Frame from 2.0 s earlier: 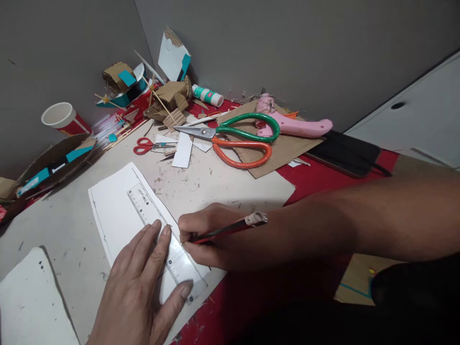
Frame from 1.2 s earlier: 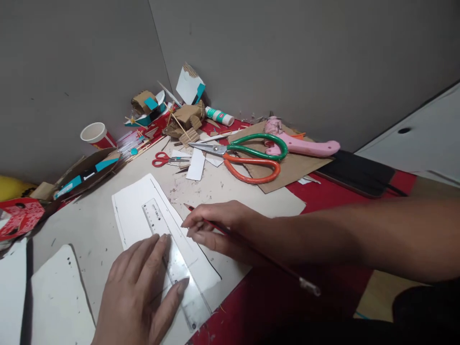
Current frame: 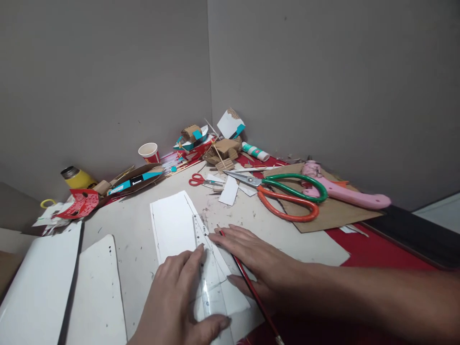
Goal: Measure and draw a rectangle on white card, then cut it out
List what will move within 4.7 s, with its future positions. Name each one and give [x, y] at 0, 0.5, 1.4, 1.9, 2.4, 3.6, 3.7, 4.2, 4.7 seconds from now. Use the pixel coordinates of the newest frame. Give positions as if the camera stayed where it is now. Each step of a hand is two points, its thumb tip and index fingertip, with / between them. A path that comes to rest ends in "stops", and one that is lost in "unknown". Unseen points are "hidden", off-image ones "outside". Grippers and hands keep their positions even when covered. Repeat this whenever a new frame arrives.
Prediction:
clear plastic ruler: [208, 273] [207, 277] [199, 282] [200, 300] [199, 309] [194, 331] [191, 324] [125, 227] [155, 214]
red and black pencil: [247, 281] [250, 291] [250, 306] [253, 299] [252, 300] [253, 300] [252, 298] [256, 282] [242, 309]
white card with drawn rectangle: [190, 252] [190, 267] [183, 286] [184, 289] [183, 291] [177, 293] [175, 289] [177, 296] [170, 310]
left hand: [215, 311]/[205, 250] [199, 278]/[189, 237] [199, 282]/[189, 238] [191, 302]/[195, 276] [187, 311]/[201, 315] outside/[196, 339] [154, 338]/[175, 330] [119, 234]/[108, 241] [142, 229]/[139, 234]
right hand: [234, 279]/[211, 241] [243, 286]/[209, 255] [231, 298]/[197, 284] [230, 281]/[205, 269] [236, 279]/[212, 273] [243, 292]/[218, 280] [242, 292]/[219, 280] [231, 274]/[222, 272] outside/[207, 317]

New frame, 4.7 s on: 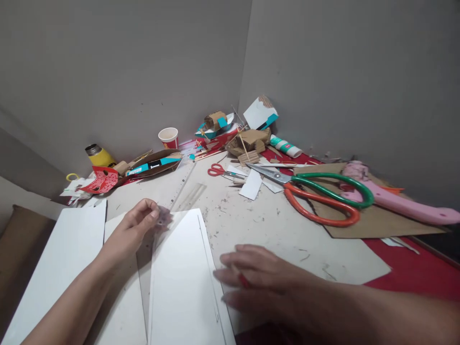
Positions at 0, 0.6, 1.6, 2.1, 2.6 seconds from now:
clear plastic ruler: [175, 196] [163, 209] [168, 263] [170, 260] [182, 267]
red and black pencil: [262, 299] hidden [281, 307] [290, 305] [292, 287]
white card with drawn rectangle: [185, 287] [180, 285] [209, 246] [209, 244] [216, 238]
left hand: [161, 208]/[158, 214] [160, 213]/[158, 197] [168, 269]/[162, 242] [168, 268]/[162, 245] [178, 282]/[176, 275]
right hand: [265, 340]/[225, 299] outside [253, 287]/[228, 281] [252, 279]/[227, 277] [256, 268]/[258, 275]

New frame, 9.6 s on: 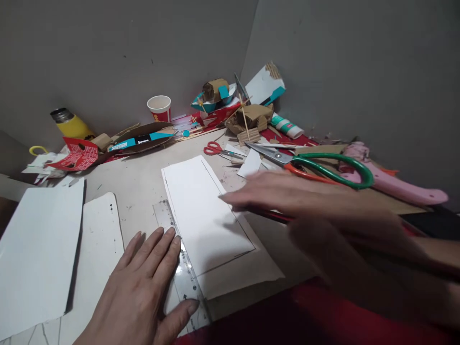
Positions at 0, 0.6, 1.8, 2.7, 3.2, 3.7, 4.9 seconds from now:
red and black pencil: hidden [242, 235] [241, 239] [239, 238] [236, 243] [235, 241] [233, 234]

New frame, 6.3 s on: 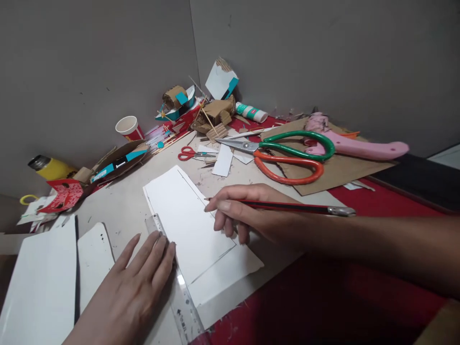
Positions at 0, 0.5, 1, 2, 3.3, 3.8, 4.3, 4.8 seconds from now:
clear plastic ruler: [174, 277] [166, 278] [181, 237] [186, 242] [167, 220] [157, 290] [145, 288] [145, 288]
red and black pencil: [277, 206] [270, 201] [280, 179] [275, 181] [276, 195] [273, 199] [233, 220] [237, 198]
white card with drawn rectangle: [193, 228] [193, 228] [193, 228] [193, 228] [193, 228] [193, 228] [193, 228] [188, 239]
left hand: [151, 279]/[177, 253] [123, 280]/[153, 264] [149, 272]/[159, 251] [155, 267]/[169, 249] [138, 258]/[143, 246] [125, 268]/[137, 270] [148, 232]/[146, 224] [165, 243]/[171, 230]
right hand: [214, 207]/[207, 217] [212, 204]/[207, 209] [225, 173]/[216, 181] [221, 176]/[213, 182] [215, 184]/[209, 184] [219, 186]/[211, 182] [214, 215]/[203, 192] [208, 203]/[200, 190]

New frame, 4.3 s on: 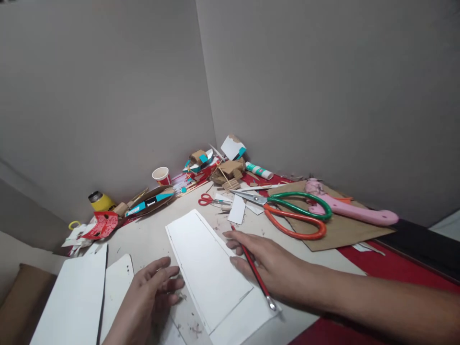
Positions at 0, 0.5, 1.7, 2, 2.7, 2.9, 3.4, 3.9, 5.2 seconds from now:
clear plastic ruler: [169, 324] [169, 324] [133, 334] outside outside outside [223, 309] [241, 288] [242, 283]
red and black pencil: [252, 265] [254, 244] [262, 253] [252, 262] [256, 256] stops
white card with drawn rectangle: [213, 273] [210, 281] [245, 315] [238, 310] [237, 319] stops
left hand: [177, 264]/[172, 258] [194, 274]/[196, 267] [142, 327]/[136, 298] outside/[128, 294] [144, 320]/[135, 326] [132, 306]/[123, 324] [210, 275]/[195, 285] [219, 288]/[215, 293] [243, 322]/[239, 277]
right hand: [234, 257]/[223, 235] [230, 244]/[222, 232] [236, 269]/[248, 266] [232, 261]/[220, 250] [233, 251]/[221, 241] [232, 252]/[221, 242] [235, 249]/[223, 241] [236, 248]/[225, 237] [239, 246]/[229, 241]

